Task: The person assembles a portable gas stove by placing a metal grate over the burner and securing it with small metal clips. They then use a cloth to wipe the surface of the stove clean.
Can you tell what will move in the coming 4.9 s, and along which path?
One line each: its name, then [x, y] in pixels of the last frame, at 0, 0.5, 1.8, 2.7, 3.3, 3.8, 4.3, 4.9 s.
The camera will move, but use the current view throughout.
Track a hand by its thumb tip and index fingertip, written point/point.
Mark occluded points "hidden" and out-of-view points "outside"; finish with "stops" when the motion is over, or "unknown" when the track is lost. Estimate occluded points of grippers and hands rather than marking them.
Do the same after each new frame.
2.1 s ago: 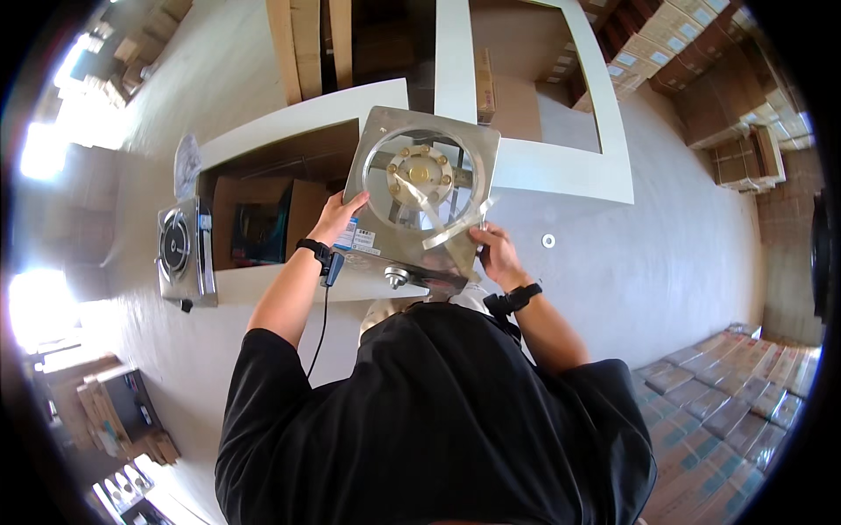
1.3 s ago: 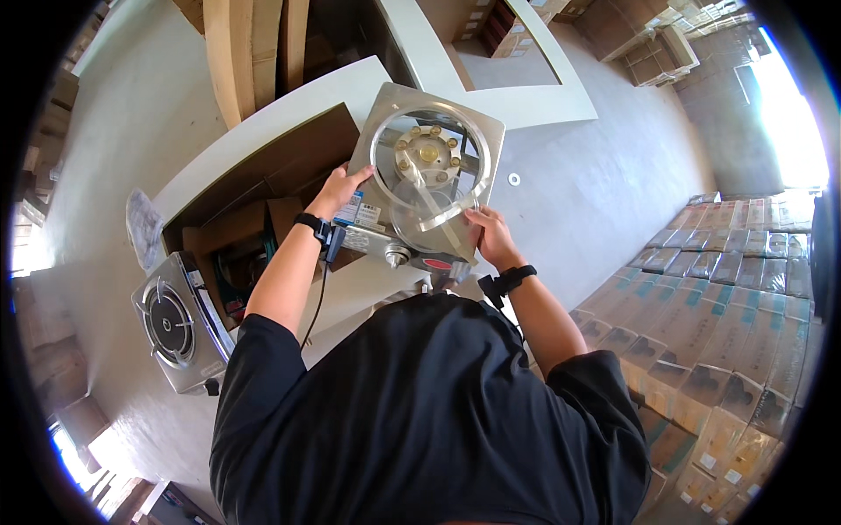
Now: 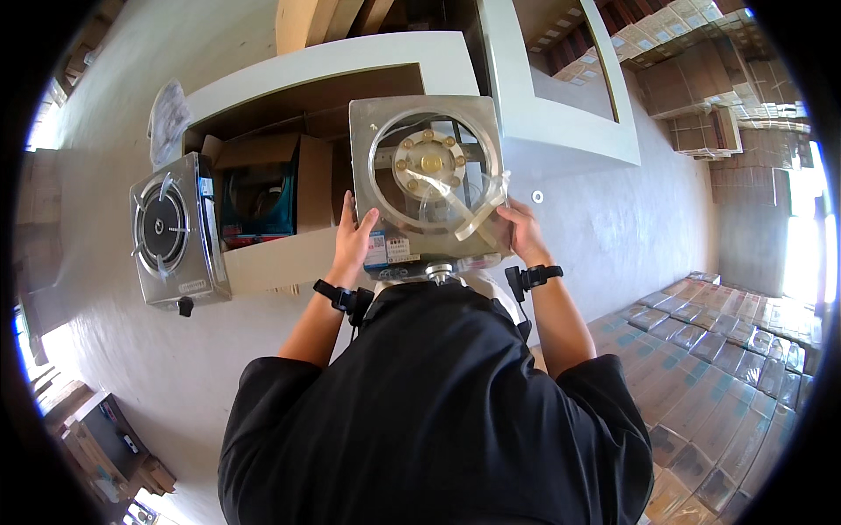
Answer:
clear plastic burner cover with crossed tape: [464, 210] [502, 216] [206, 366] [150, 230] [162, 225] [192, 185] [152, 217] [163, 224]
round metal grate with five prongs: [159, 227] [159, 227] [159, 227] [159, 227] [159, 227] [176, 219] [143, 247] [85, 281]
left hand: [375, 209]/[347, 194] [368, 263]/[345, 242] [209, 375]/[201, 363] [152, 238]/[146, 229] [147, 243]/[142, 230] [154, 242]/[155, 239] [127, 255]/[125, 253] [84, 317]/[79, 311]
right hand: [500, 205]/[489, 199] [532, 214]/[522, 209] [234, 338]/[231, 311] [177, 255]/[182, 222] [202, 232]/[192, 208] [226, 198]/[227, 181] [178, 236]/[184, 223] [205, 238]/[188, 210]

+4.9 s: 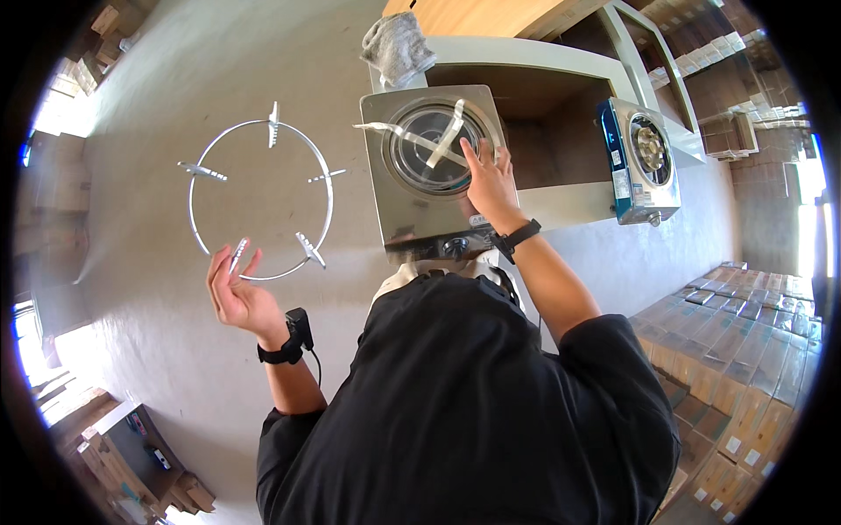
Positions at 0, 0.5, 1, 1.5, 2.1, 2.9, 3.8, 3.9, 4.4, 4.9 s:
round metal grate with five prongs: [260, 199] [260, 220] [267, 221] [281, 225] [313, 214] [456, 194] [532, 209] [526, 208] [522, 201] [544, 223]
left hand: [236, 264]/[228, 252] [233, 285]/[226, 272] [230, 290]/[232, 272] [241, 292]/[245, 272] [263, 267]/[271, 253] [398, 200]/[407, 196] [425, 137]/[421, 132] [428, 145]/[427, 140] [455, 110]/[467, 99] [463, 117]/[463, 117]
right hand: [479, 174]/[464, 140] [415, 188]/[421, 137] [419, 182]/[433, 135] [435, 190]/[429, 129] [460, 168]/[469, 133] [507, 186]/[502, 195] [574, 230]/[565, 237] [571, 227]/[562, 234] [569, 222]/[560, 230] [586, 249]/[577, 255]

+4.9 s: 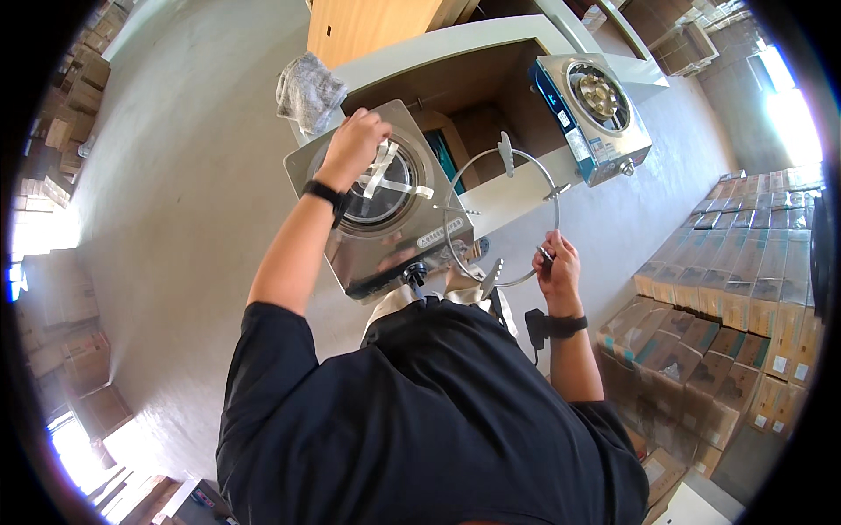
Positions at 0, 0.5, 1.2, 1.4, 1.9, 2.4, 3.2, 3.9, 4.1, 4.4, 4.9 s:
round metal grate with five prongs: [501, 218] [502, 203] [512, 205] [505, 202] [510, 203] [494, 200] [471, 198] [433, 188] [395, 180] [372, 180] [370, 180]
left hand: [384, 140]/[384, 140] [376, 167]/[382, 159] [377, 182]/[378, 170] [378, 188]/[383, 174] [431, 198]/[438, 193] [375, 182]/[380, 170] [365, 176]/[362, 172] [357, 177]/[350, 171] [322, 177]/[323, 174] [323, 200]/[321, 195] [323, 204]/[320, 199]
right hand: [556, 228]/[547, 238] [562, 216]/[552, 226] [571, 223]/[561, 233] [565, 219]/[555, 230] [569, 223]/[557, 232] [556, 215]/[545, 227] [535, 202]/[528, 215] [491, 179]/[484, 187] [460, 161]/[453, 170] [424, 152]/[419, 165] [420, 184]/[420, 173]

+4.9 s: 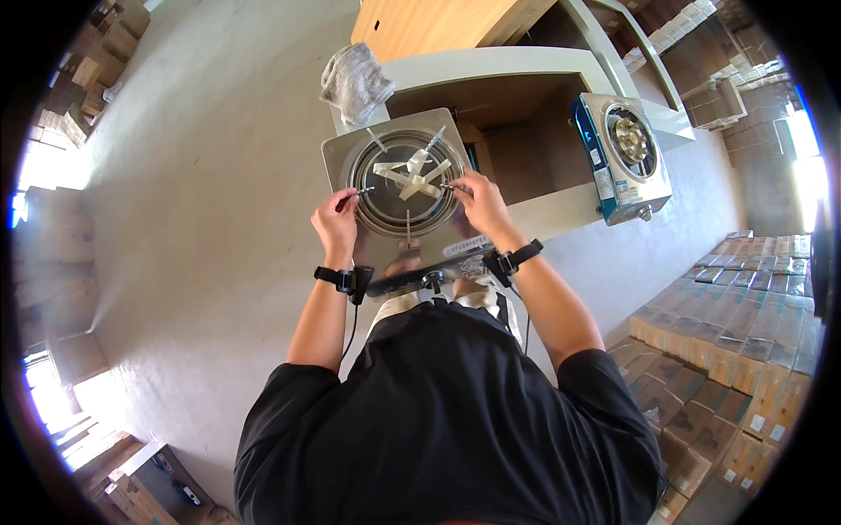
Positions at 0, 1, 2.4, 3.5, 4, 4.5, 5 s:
left hand: [353, 194]/[351, 188] [350, 180]/[353, 173] [407, 230]/[410, 220] [380, 250]/[379, 239] [389, 254]/[380, 240] [398, 259]/[393, 238] [402, 255]/[403, 227]
right hand: [453, 194]/[454, 183] [451, 213]/[450, 205] [465, 211]/[457, 204] [464, 217]/[459, 210] [468, 223]/[458, 212] [415, 230]/[399, 204] [419, 236]/[403, 216]

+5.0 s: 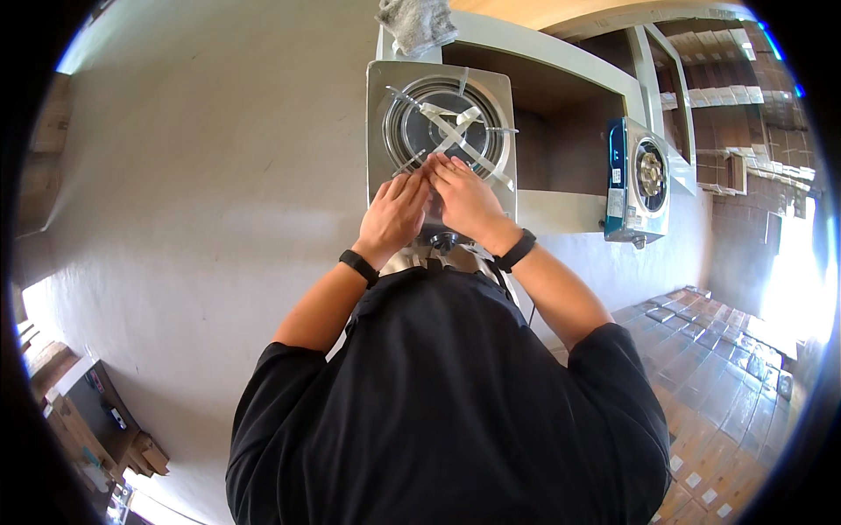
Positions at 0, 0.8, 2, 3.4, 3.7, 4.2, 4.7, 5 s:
left hand: [415, 207]/[427, 178] [410, 206]/[421, 179] [398, 206]/[412, 177] [306, 133]/[324, 126] [395, 104]/[425, 109] [466, 115]/[472, 130] [491, 116]/[493, 120] [495, 116]/[497, 118]
right hand: [440, 192]/[429, 167] [493, 174]/[472, 158] [482, 170]/[453, 143] [492, 183]/[465, 167] [476, 176]/[463, 162] [457, 168]/[469, 156] [442, 155]/[462, 143] [439, 157]/[465, 141]

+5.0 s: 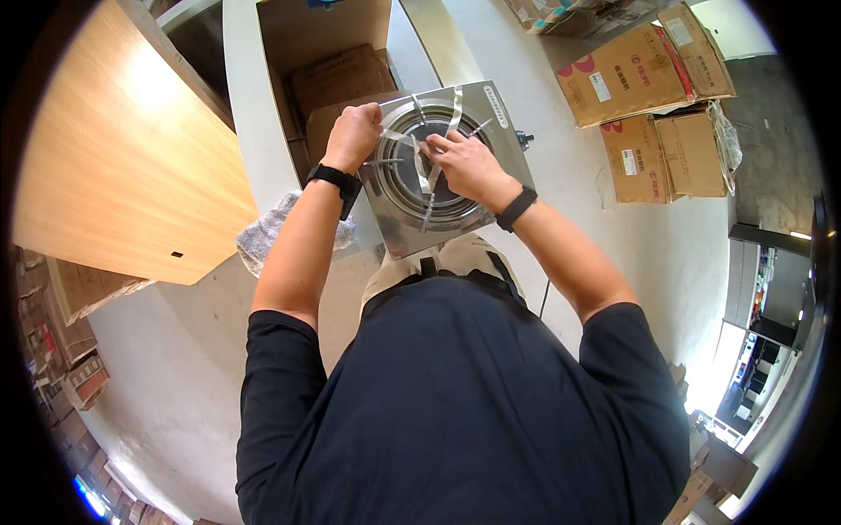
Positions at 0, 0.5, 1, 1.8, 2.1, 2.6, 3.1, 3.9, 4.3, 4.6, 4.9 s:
left hand: [375, 124]/[375, 120] [372, 126]/[368, 120] [386, 128]/[380, 127] [390, 130]/[381, 131] [415, 195]/[427, 180] [407, 212]/[412, 203] [416, 221]/[420, 212] [409, 227]/[418, 214] [414, 230]/[423, 218] [421, 234]/[428, 221] [421, 241]/[425, 230]
right hand: [449, 165]/[422, 146] [440, 167]/[410, 140] [439, 169]/[411, 140] [418, 189]/[424, 181] [425, 208]/[426, 195] [422, 223]/[435, 194] [419, 225]/[431, 213] [425, 232]/[421, 217] [433, 230]/[428, 220] [434, 233]/[434, 218] [436, 237]/[439, 212]

